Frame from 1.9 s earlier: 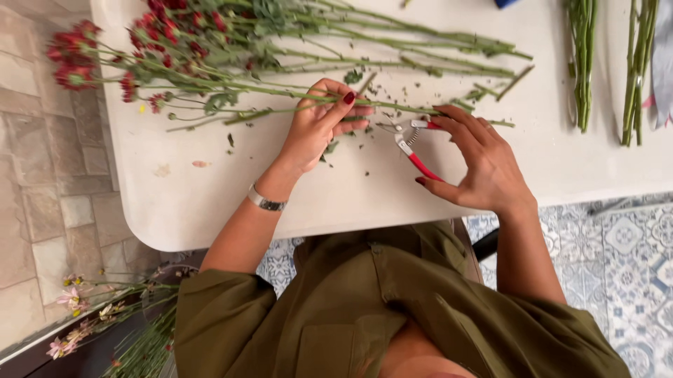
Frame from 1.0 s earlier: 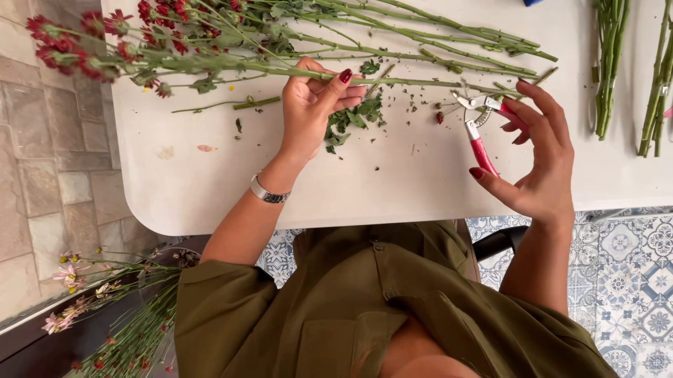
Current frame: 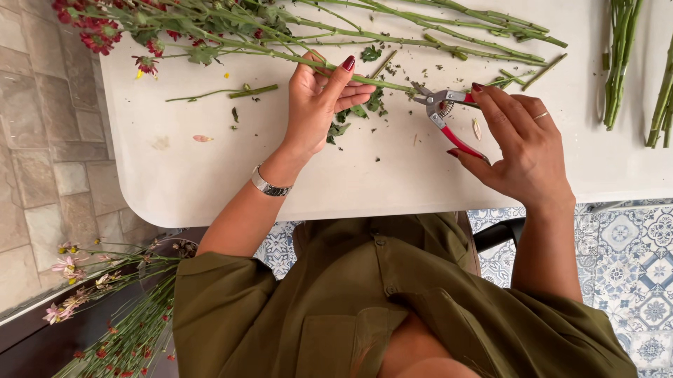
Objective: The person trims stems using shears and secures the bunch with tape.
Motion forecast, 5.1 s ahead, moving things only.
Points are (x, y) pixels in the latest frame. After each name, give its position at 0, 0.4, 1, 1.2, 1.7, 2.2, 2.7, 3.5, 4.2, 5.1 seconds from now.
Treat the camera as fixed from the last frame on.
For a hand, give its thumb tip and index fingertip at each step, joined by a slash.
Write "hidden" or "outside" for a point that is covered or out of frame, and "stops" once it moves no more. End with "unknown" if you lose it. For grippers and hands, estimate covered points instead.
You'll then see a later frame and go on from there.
red-handled shears: (445, 109) (442, 109) (477, 114) (484, 118) (468, 113) stops
left hand: (351, 65)/(331, 74) (352, 67)/(335, 76) (346, 61)/(331, 71) (341, 58)/(330, 66) (335, 60)/(323, 65) stops
right hand: (450, 141)/(475, 92) (455, 135)/(471, 98) (476, 153)/(508, 103) (485, 154)/(513, 106) (473, 147)/(497, 99) (476, 143)/(490, 97) (478, 142)/(491, 98) (478, 143)/(495, 97) (500, 135)/(494, 105) (487, 137)/(491, 106)

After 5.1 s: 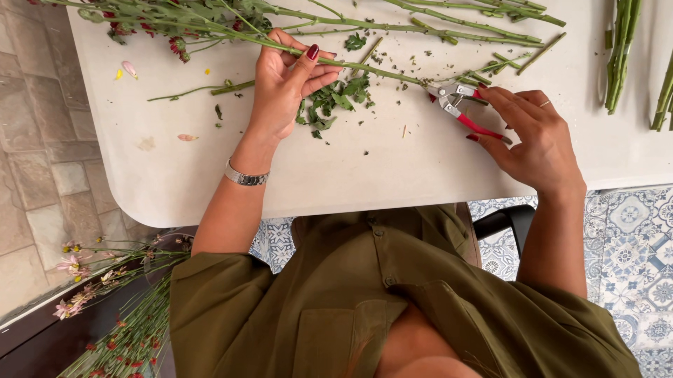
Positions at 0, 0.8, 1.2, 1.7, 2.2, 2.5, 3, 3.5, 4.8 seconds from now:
red-handled shears: (456, 102) (455, 103) (458, 99) (452, 100) (452, 95) (459, 103) (453, 101) (454, 101) (472, 110)
left hand: (315, 50)/(302, 55) (317, 51)/(304, 56) (315, 51)/(301, 55) (315, 51)/(303, 56) (315, 50)/(303, 56) (312, 49)/(300, 53) (312, 54)/(302, 52) (311, 51)/(302, 52) (282, 35)/(273, 44)
right hand: (479, 126)/(482, 94) (467, 135)/(482, 92) (471, 135)/(485, 93) (458, 135)/(479, 89) (475, 116)/(475, 92) (463, 140)/(487, 92) (462, 130)/(479, 92) (464, 129)/(482, 91) (467, 145)/(507, 98)

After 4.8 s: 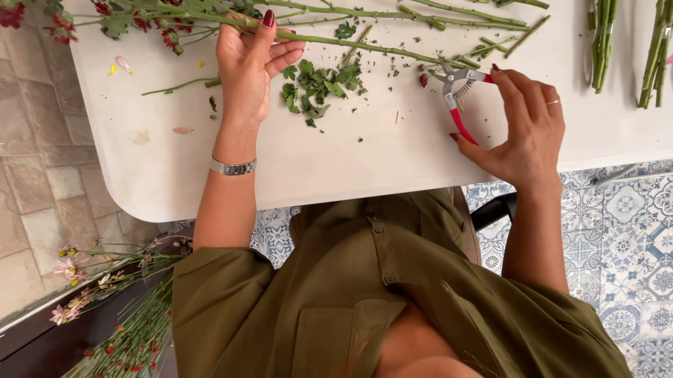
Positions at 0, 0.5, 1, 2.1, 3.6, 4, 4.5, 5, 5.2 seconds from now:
red-handled shears: (461, 88) (424, 112) (423, 121) (454, 102) (449, 97) (463, 86) (451, 95) (479, 75) (489, 81)
single red flower stem: (237, 23) (240, 27) (271, 21) (278, 28) (272, 28) stops
left hand: (271, 19)/(263, 30) (281, 27)/(273, 34) (322, 53)/(318, 32) (322, 40)/(317, 43) (317, 40)/(312, 42) (313, 37)/(308, 40) (315, 34)/(310, 38) stops
right hand: (457, 125)/(494, 73) (434, 150)/(447, 93) (446, 160)/(442, 103) (456, 136)/(481, 85) (466, 118)/(474, 86) (472, 116)/(489, 78) (458, 128)/(479, 78) (488, 103)/(504, 71) (480, 128)/(519, 66)

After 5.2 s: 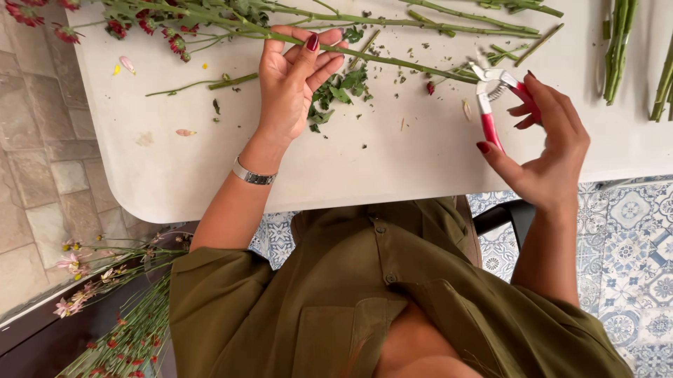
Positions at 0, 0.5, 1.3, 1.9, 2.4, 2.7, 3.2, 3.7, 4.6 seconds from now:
red-handled shears: (494, 90) (460, 130) (447, 124) (552, 116) (465, 124) (385, 136) (355, 133) stops
single red flower stem: (271, 35) (277, 33) (281, 39) (342, 17) hidden hidden hidden hidden hidden
bunch of red flowers: (324, 13) (324, 13) (324, 13) (324, 13) (324, 13) (324, 13) (324, 13) outside outside
left hand: (314, 41)/(309, 42) (317, 37)/(310, 36) (333, 50)/(330, 52) (417, 24)/(410, 14) outside (405, 9)/(412, 38) (311, 45)/outside (298, 15)/outside (339, 68)/(353, 67)
right hand: (483, 140)/(526, 79) (483, 178)/(437, 138) (447, 158)/(429, 135) (563, 183)/(521, 124) (466, 179)/(491, 117) (406, 179)/(414, 116) (384, 149)/(384, 80) (399, 14)/outside outside

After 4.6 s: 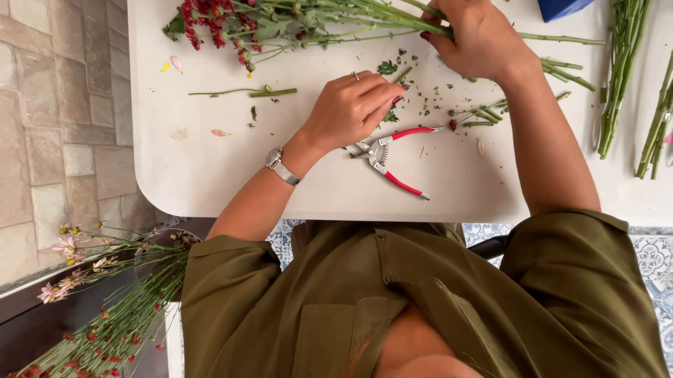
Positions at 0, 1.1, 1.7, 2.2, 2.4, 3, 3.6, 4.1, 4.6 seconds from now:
bunch of red flowers: (363, 13) (359, 40) (359, 37) (384, 42) (384, 48) (378, 51) (369, 42) (381, 48) (361, 42)
left hand: (387, 93)/(400, 94) (354, 23)/(365, 10) (341, 4)/(335, 12) outside/(345, 10) (344, 3)/(345, 30) (355, 9)/(352, 36) (355, 5)/(368, 36) (418, 57)/(423, 61) (405, 55)/(410, 69)
right hand: (431, 35)/(439, 24) (421, 78)/(440, 74) (552, 109)/(526, 100) (577, 134)/(538, 119) (585, 136)/(544, 115) (564, 125)/(520, 111) (435, 118)/(459, 108) (447, 114)/(469, 113) (443, 114)/(461, 117)

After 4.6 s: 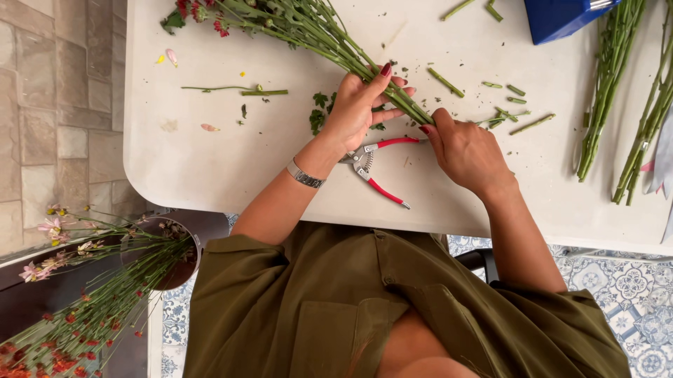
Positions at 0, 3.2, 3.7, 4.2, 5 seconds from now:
bunch of red flowers: (345, 57) (349, 39) (347, 40) (346, 43) (355, 53)
piece of clear tape: hidden hidden hidden (625, 7) (570, 41)
left hand: (391, 70)/(395, 84) (391, 59)/(395, 78) (388, 58)/(388, 67) (386, 62)/(387, 69) (394, 67)/(393, 80)
right hand: (428, 130)/(445, 134) outside unknown

